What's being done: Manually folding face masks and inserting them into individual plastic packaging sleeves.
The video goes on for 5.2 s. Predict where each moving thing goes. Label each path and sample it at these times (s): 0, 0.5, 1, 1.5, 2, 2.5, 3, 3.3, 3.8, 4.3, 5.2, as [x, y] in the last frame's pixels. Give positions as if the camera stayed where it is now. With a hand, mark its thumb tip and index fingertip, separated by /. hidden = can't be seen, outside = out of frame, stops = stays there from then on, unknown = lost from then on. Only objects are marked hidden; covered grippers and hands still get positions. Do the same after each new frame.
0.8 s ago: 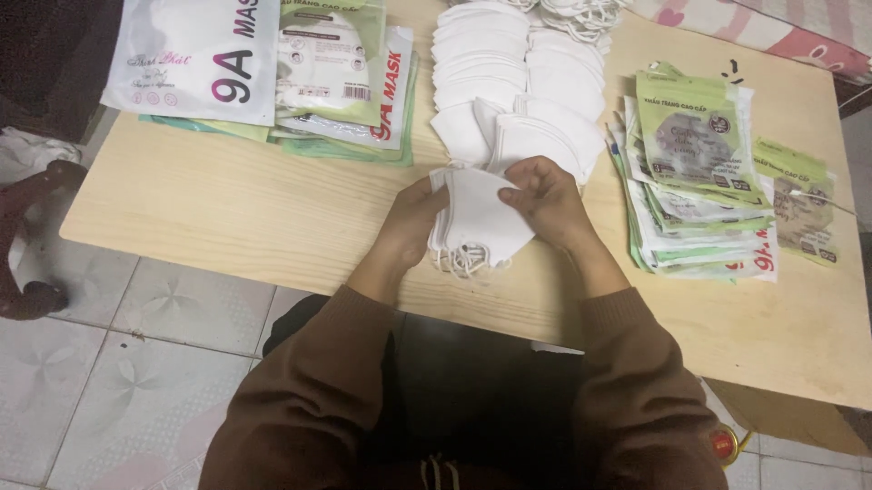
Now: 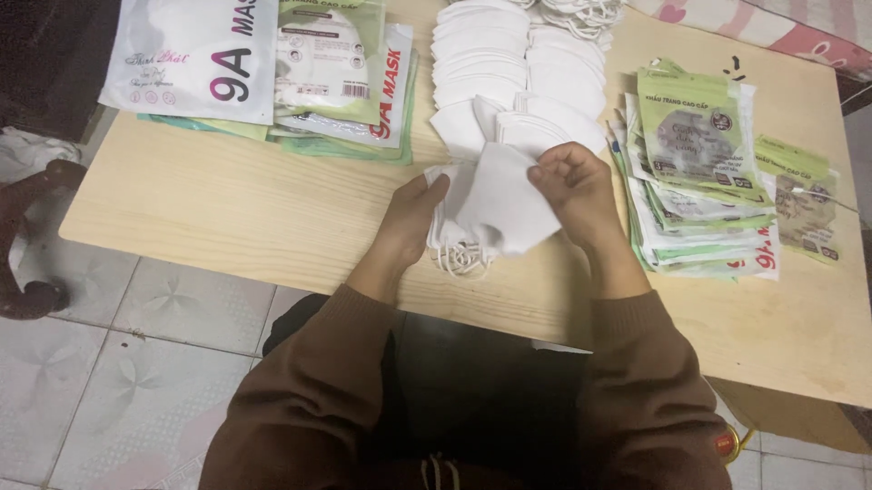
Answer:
stack of white face masks: [463, 229] [474, 227] [477, 225] [477, 224] [474, 223] [468, 227] [475, 222] [475, 221] [472, 218] [472, 226] [490, 240]
white folded face mask: [505, 200] [487, 216] [486, 217] [487, 216] [482, 215] hidden hidden hidden hidden hidden hidden
white folded face mask: [534, 137] [534, 137] [534, 137] [529, 158] [561, 146] [482, 216] [486, 214] [488, 213] [487, 210] hidden hidden
white folded face mask: hidden hidden hidden hidden hidden [532, 148] [532, 148] [531, 150] [547, 153] [478, 215] hidden
left hand: [451, 174]/[452, 173] [463, 187]/[457, 177] [464, 187]/[456, 178] [466, 187]/[457, 178] [457, 183]/[447, 176] [448, 170]/[450, 173] [462, 184]/[452, 177] [458, 186]/[448, 179] [461, 182]/[447, 176] [467, 191]/[450, 174] [433, 190]/[464, 192]
right hand: [528, 173]/[538, 166] [508, 176]/[510, 169] [539, 173]/[554, 148] [538, 176]/[554, 149] [592, 137]/[600, 131] [490, 195]/[493, 190] [545, 172]/[561, 142] [545, 171]/[561, 145] [586, 132]/[595, 127] [496, 195]/[497, 186] [494, 264]/[498, 239]

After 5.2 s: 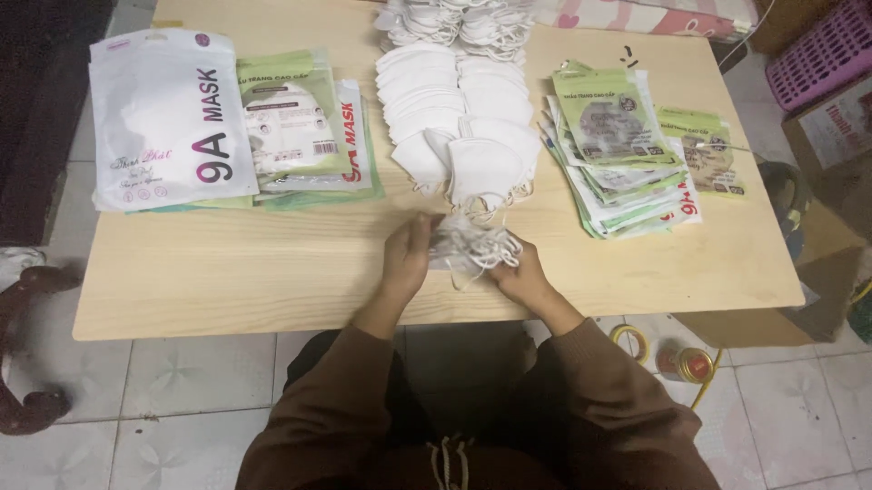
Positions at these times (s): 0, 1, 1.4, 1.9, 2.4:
stack of white face masks: [471, 245] [466, 236] [464, 233] stops
left hand: [418, 216]/[441, 210] [431, 230]/[429, 200] [434, 217]/[437, 198] [426, 209]/[437, 194] [446, 221]/[442, 214]
right hand: [478, 263]/[477, 242] [461, 252]/[469, 224] [465, 255]/[472, 224] [467, 243]/[468, 224] [486, 221]/[480, 197]

